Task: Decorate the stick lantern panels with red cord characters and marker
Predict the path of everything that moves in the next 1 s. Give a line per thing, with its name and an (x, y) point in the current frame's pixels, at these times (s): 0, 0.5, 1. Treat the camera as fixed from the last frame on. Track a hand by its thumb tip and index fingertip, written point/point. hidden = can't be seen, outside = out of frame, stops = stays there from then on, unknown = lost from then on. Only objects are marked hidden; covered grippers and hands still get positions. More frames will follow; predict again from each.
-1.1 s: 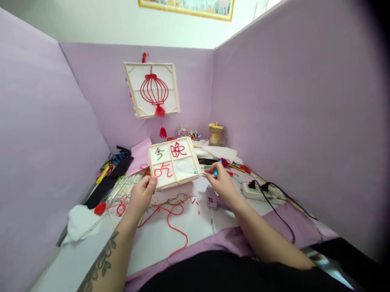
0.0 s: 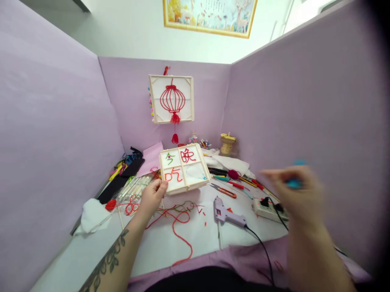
stick lantern panel with cord characters: (183, 167) (186, 170) (194, 171)
left hand: (167, 182)/(162, 194) (169, 184)/(163, 195) (175, 181)/(168, 192)

